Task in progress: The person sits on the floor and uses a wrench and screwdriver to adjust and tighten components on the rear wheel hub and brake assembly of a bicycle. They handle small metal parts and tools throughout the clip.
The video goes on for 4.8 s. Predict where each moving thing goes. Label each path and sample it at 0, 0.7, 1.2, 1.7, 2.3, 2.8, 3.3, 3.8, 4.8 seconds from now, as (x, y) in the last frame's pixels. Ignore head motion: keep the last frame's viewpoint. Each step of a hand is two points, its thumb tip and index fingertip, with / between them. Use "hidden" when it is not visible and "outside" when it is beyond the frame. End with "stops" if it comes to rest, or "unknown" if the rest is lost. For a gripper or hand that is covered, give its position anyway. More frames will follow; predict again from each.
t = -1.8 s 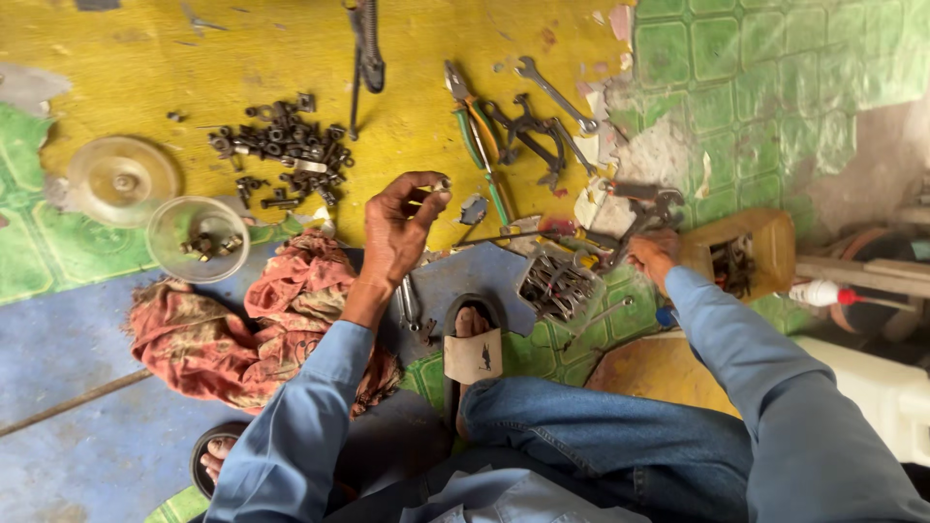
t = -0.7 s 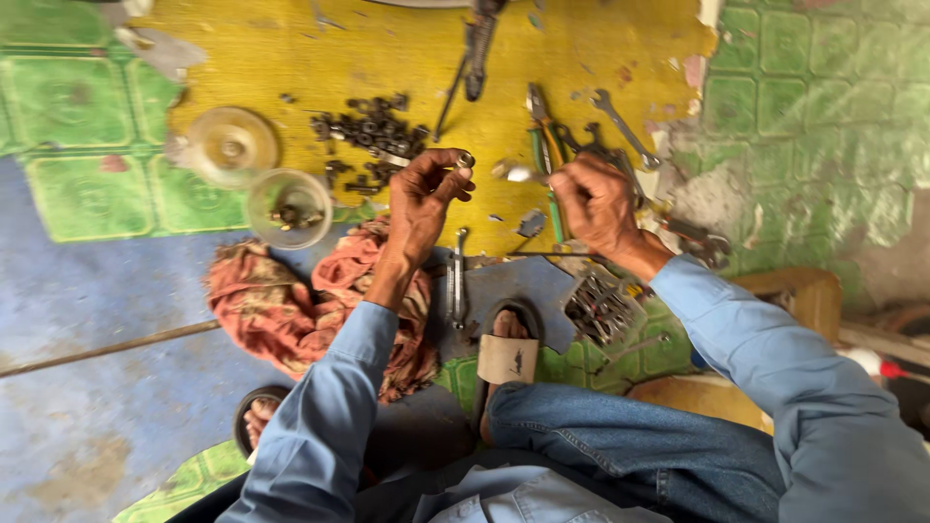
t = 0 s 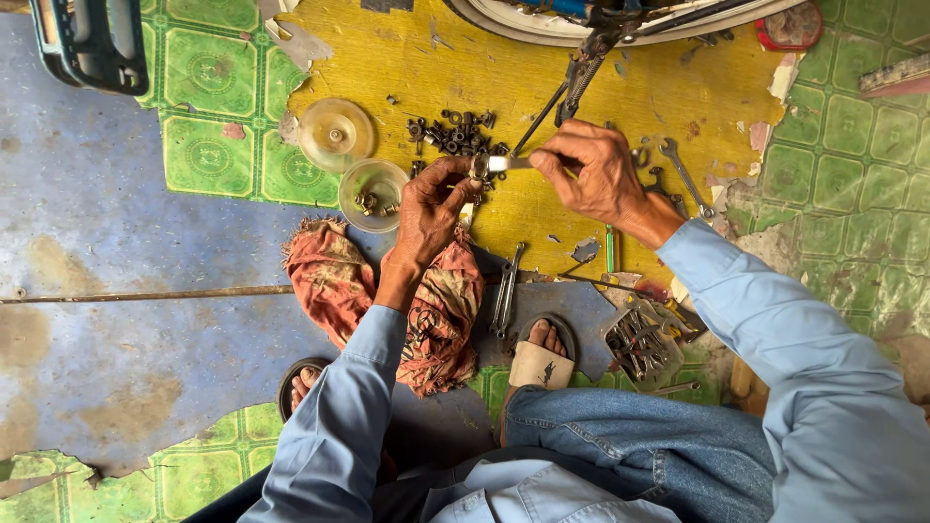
small bolt with nut: (478, 167) (465, 162) (479, 160) (476, 155) (496, 171) (497, 168) (478, 163) (533, 176) (618, 215)
long double-ended ring wrench: (564, 160) (567, 116) (572, 122) (568, 128) (594, 116) (597, 114) (614, 128) (619, 151) (619, 151)
clear plastic box of small wrenches: (641, 346) (641, 346) (641, 346) (641, 346) (641, 346) (641, 346) (641, 346) (641, 346) (661, 337)
left hand: (476, 181)/(480, 166) (469, 171)/(468, 159) (479, 169)/(482, 152) (475, 164)/(478, 145) (497, 178)/(500, 160) (496, 171)/(494, 147) (481, 171)/(477, 161) (540, 184)/(533, 175) (617, 221)/(610, 213)
right hand: (536, 159)/(544, 159) (586, 106)/(573, 109) (592, 102)/(581, 106) (591, 114)/(581, 117) (610, 97)/(601, 106) (612, 98)/(598, 104) (620, 105)/(616, 116) (697, 134)/(703, 124) (687, 365)/(702, 363)

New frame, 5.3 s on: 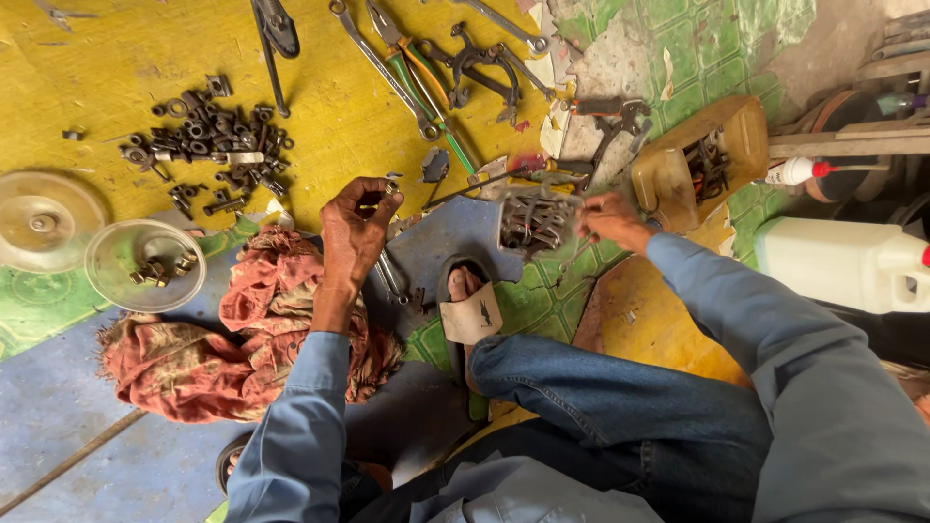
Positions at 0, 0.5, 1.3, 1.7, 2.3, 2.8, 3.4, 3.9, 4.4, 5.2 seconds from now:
small bolt with nut: (391, 187) (407, 185) (343, 190) (234, 238) (226, 258) (220, 250) (218, 255) (219, 247) (215, 248) (278, 242)
silver combination wrench: (570, 263) (579, 251) (446, 136) (247, 241) (242, 239) (271, 246) (219, 193) (210, 221) (351, 181) (315, 166)
left hand: (398, 196)/(389, 190) (411, 195)/(403, 183) (348, 204)/(343, 186) (241, 258)/(224, 234) (232, 274)/(213, 251) (223, 265)/(205, 247) (230, 263)/(210, 240) (226, 263)/(203, 242) (219, 252)/(213, 238) (284, 250)/(272, 234)
right hand: (577, 215)/(574, 215) (572, 231)/(574, 240) (463, 150)/(443, 134) (298, 208)/(244, 216) (291, 213)/(234, 223) (304, 226)/(259, 219) (260, 124)/(266, 129) (259, 151)/(258, 152) (359, 149)/(370, 151) (435, 59)/(434, 61)

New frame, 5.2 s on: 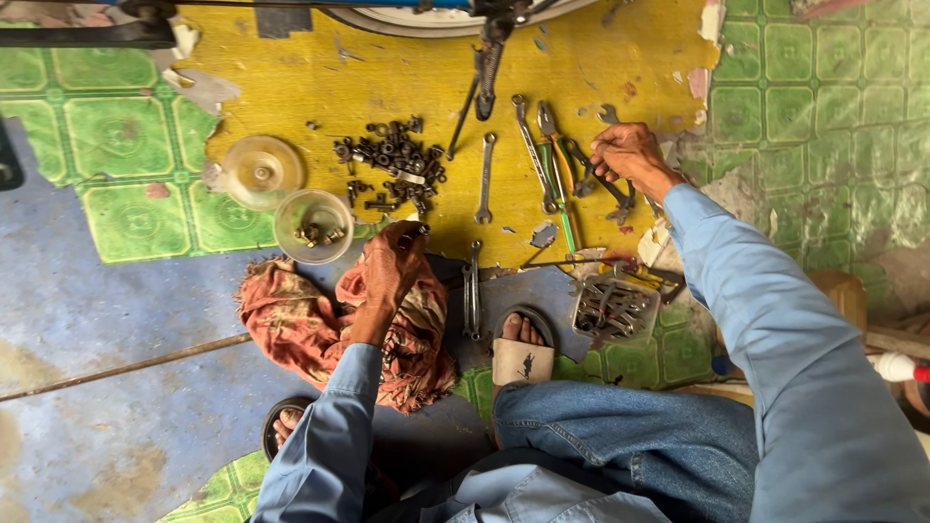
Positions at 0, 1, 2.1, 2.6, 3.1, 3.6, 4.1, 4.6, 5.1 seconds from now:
small bolt with nut: (421, 230) (433, 211) (435, 212) (435, 213) (434, 213) (449, 220) (423, 206) (421, 209) (443, 212)
long double-ended ring wrench: (533, 153) (549, 196) (512, 188) (511, 185) (510, 193) (518, 187) (495, 223) (523, 180) (552, 172)
left hand: (424, 237)/(419, 223) (435, 217)/(430, 204) (431, 221)/(429, 202) (431, 220)/(431, 201) (431, 222)/(428, 203) (444, 230)/(444, 217) (420, 215)/(415, 199) (422, 216)/(418, 205) (446, 222)/(430, 214)
right hand: (588, 142)/(587, 143) (544, 202)/(539, 199) (513, 194)/(515, 189) (513, 188)/(516, 181) (509, 198)/(512, 196) (516, 192)/(520, 187) (496, 226)/(505, 241) (524, 186)/(527, 199) (475, 201)/(467, 189)

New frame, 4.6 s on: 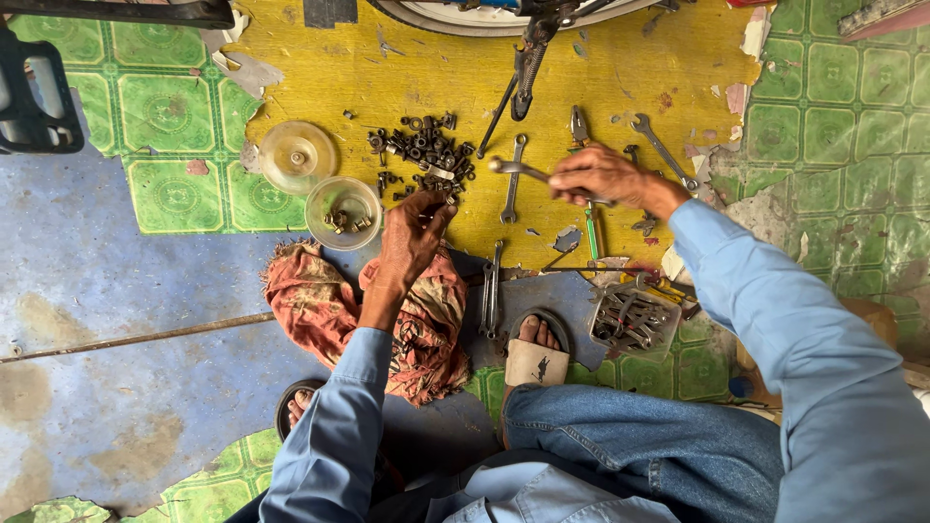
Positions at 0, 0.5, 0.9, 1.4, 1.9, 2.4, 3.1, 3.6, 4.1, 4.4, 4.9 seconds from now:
small bolt with nut: (450, 200) (472, 205) (468, 199) (471, 199) (463, 190) hidden hidden hidden hidden hidden hidden
long double-ended ring wrench: (552, 180) (579, 176) stops
left hand: (451, 207)/(448, 196) (475, 214)/(459, 206) (463, 213)/(455, 200) (464, 208)/(457, 201) (452, 191)/(450, 198) (425, 174)/(433, 218) (403, 172)/(420, 218) (405, 172)/(422, 217) (411, 188)/(426, 205) (362, 174)/(391, 210) (277, 158)/(315, 184)
right hand: (554, 185)/(556, 199) (505, 196)/(498, 184) (479, 203)/(469, 189) (478, 187)/(490, 210) (476, 198)/(477, 182) (453, 206)/(458, 195) (427, 167)/(454, 209) (429, 174)/(457, 210) (434, 181)/(461, 220) (385, 180)/(407, 202) (299, 163)/(328, 182)

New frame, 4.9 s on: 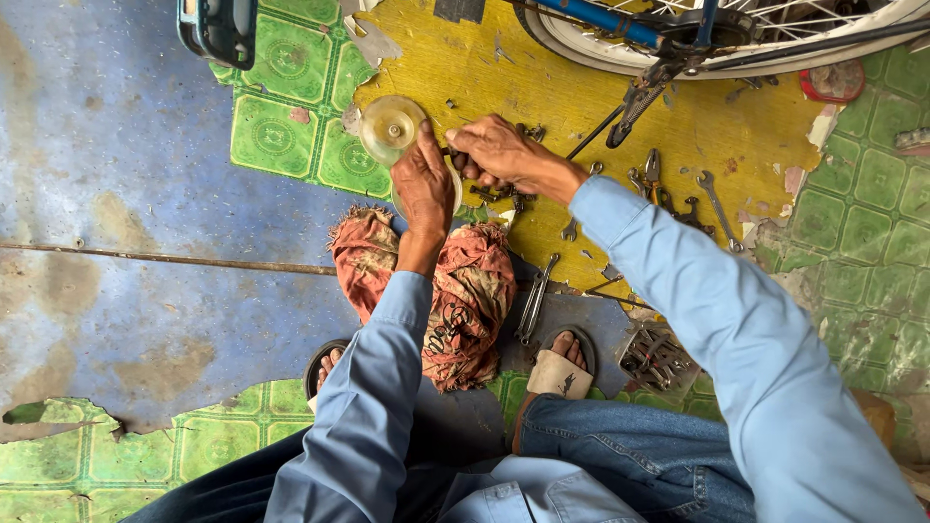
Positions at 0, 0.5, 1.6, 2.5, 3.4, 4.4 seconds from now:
left hand: (423, 125)/(440, 157) (428, 157)/(413, 167) (391, 189)/(387, 166) (385, 166)/(384, 168) (409, 163)/(382, 151) (399, 166)/(391, 154)
right hand: (442, 134)/(457, 158) (490, 180)/(485, 178) (492, 179)/(478, 173) (514, 142)/(509, 115) (495, 130)/(497, 132) (462, 145)/(455, 102)

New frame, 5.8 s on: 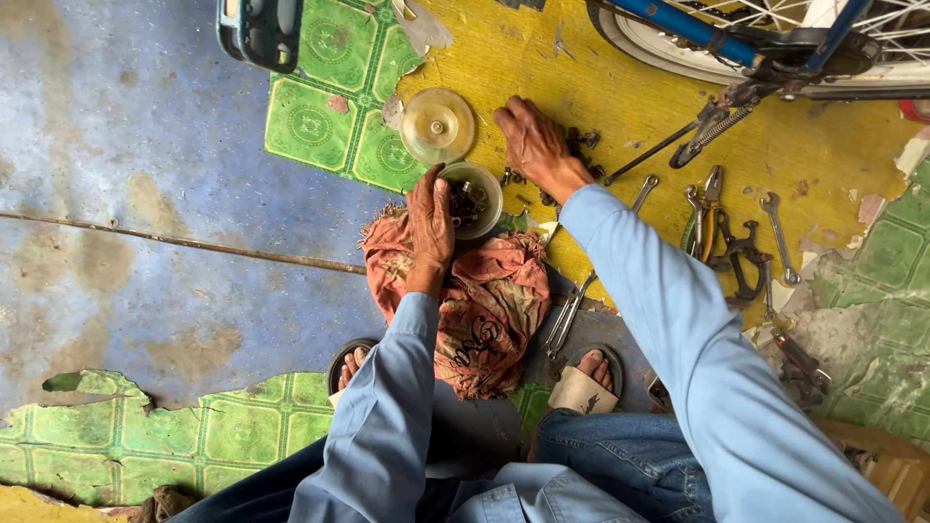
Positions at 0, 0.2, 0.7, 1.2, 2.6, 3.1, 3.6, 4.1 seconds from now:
red patterned rag: (456, 301) (456, 301) (456, 301) (456, 301) (456, 301) (456, 301) (457, 318) (468, 337)
left hand: (443, 178)/(442, 162) (445, 180)/(442, 165) (446, 185)/(449, 180) (512, 176)/(492, 154) (495, 180)/(490, 172) (493, 212)/(487, 203) (529, 291)/(531, 282) (529, 232)/(529, 228)
right hand: (517, 127)/(493, 116) (482, 157)/(474, 145) (592, 181)/(584, 185) (574, 232)/(561, 210) (525, 220)/(513, 199) (564, 242)/(550, 214) (567, 232)/(559, 213) (541, 231)/(537, 219)

